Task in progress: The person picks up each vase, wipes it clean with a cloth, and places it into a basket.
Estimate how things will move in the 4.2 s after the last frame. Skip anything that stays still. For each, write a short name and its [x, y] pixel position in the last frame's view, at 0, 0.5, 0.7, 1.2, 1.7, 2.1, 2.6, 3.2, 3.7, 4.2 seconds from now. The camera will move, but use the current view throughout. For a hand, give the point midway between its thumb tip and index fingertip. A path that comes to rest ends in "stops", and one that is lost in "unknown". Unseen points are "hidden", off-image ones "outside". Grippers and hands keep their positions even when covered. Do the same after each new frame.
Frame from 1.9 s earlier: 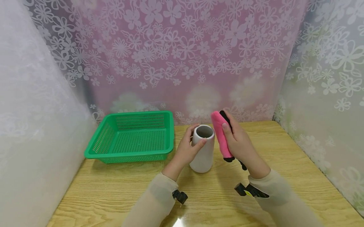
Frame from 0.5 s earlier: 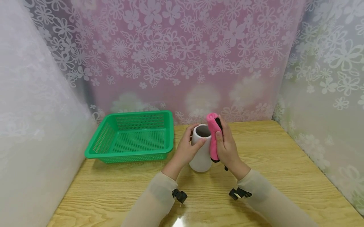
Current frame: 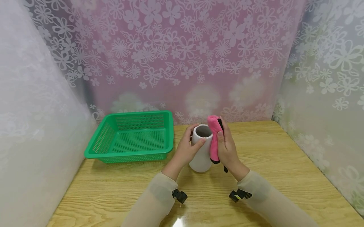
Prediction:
pink cloth with black trim: [215, 139] [215, 142] [215, 143] [215, 151] [215, 159] [216, 163] [217, 164] [223, 165] [227, 160] [229, 155]
right hand: [223, 124] [223, 126] [222, 127] [219, 133] [217, 140] [217, 144] [217, 144] [219, 148] [225, 144] [229, 138]

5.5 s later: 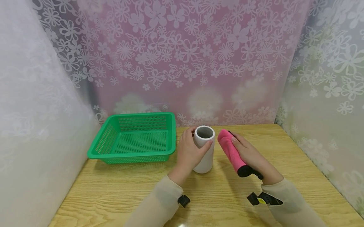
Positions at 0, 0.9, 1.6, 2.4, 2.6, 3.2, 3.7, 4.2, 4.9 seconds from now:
pink cloth with black trim: [232, 153] [232, 149] [230, 146] [222, 140] [218, 140] [214, 139] [214, 139] [215, 141] [215, 153]
right hand: [234, 134] [236, 131] [236, 128] [229, 123] [226, 124] [221, 124] [222, 124] [222, 124] [220, 133]

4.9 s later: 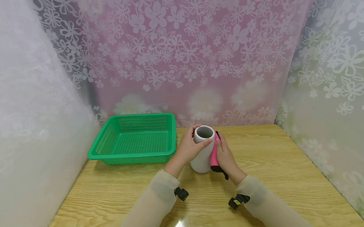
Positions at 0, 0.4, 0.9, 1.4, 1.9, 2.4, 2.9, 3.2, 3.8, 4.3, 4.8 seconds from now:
pink cloth with black trim: [215, 153] [215, 160] [216, 164] [218, 165] [221, 168] [226, 166] [229, 158] [232, 150] [226, 139] [218, 139] [215, 140]
right hand: [220, 134] [220, 140] [219, 146] [219, 147] [221, 150] [224, 148] [229, 139] [233, 131] [230, 120] [225, 122] [220, 124]

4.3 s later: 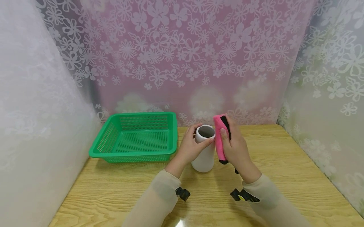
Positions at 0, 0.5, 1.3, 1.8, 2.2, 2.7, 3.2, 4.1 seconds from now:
pink cloth with black trim: [220, 139] [216, 139] [215, 139] [216, 140] [216, 144] [216, 154] [216, 161] [219, 164]
right hand: [227, 122] [222, 124] [223, 123] [224, 123] [222, 127] [220, 133] [218, 140] [219, 145]

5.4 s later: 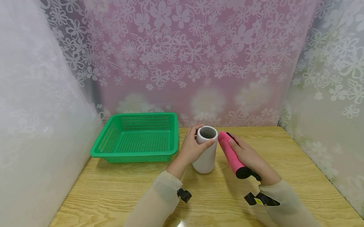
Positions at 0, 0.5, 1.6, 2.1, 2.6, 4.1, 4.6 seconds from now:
pink cloth with black trim: [231, 155] [230, 144] [219, 137] [217, 137] [218, 140] [218, 163] [219, 164]
right hand: [231, 136] [232, 126] [223, 122] [224, 123] [225, 124] [220, 143] [220, 145]

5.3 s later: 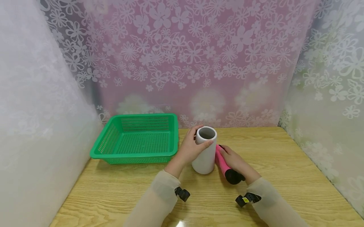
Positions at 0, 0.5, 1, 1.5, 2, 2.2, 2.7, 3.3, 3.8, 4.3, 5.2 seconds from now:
pink cloth with black trim: [224, 165] [229, 158] [231, 156] [233, 153] [233, 153] [233, 152] [233, 150] [225, 141] [220, 140] [217, 140] [215, 139]
right hand: [223, 147] [229, 141] [232, 137] [234, 135] [234, 134] [234, 134] [235, 131] [231, 124] [227, 124] [223, 125] [223, 124]

